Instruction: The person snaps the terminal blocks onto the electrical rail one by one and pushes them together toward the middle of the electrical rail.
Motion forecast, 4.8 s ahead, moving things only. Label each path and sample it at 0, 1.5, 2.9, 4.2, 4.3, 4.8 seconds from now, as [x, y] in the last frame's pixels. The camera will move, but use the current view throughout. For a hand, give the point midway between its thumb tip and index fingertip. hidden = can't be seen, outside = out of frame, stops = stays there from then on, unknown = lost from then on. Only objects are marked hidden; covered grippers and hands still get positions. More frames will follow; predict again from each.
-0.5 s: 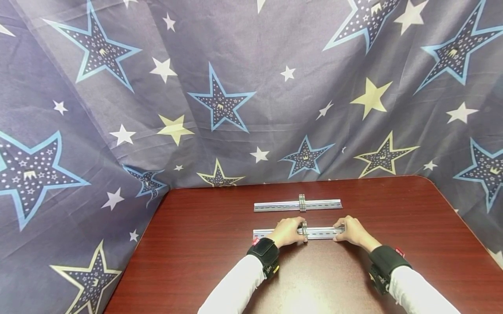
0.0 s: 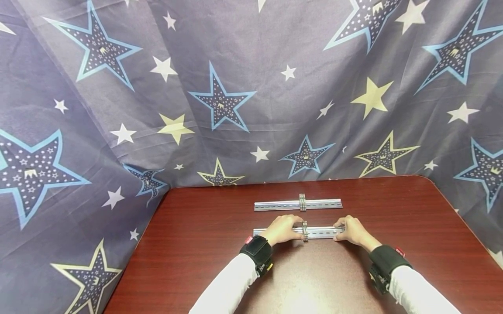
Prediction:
gray terminal block: hidden [279, 232] [287, 231] [301, 230] stops
left hand: [293, 228] [273, 227] [279, 230] [293, 229] stops

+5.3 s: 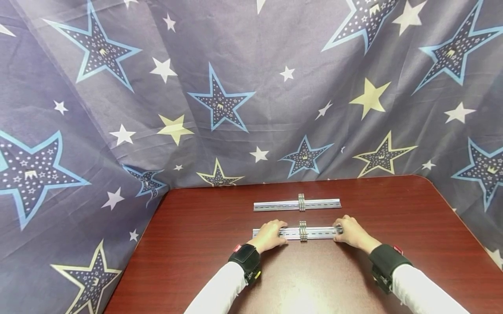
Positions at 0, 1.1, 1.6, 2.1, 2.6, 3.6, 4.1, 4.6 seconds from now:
silver slotted metal rail: [298, 234] [298, 233] [298, 231] [298, 227] [297, 224] [298, 219] stops
gray terminal block: [300, 231] [300, 230] [300, 228] [300, 225] [300, 222] [299, 218] stops
gray terminal block: [303, 231] [303, 230] [302, 228] [302, 225] [302, 221] [302, 218] stops
left hand: [278, 232] [260, 234] [260, 232] [260, 229] [260, 225] [260, 222] stops
right hand: [323, 233] [324, 232] [323, 230] [323, 228] [322, 224] [321, 220] stops

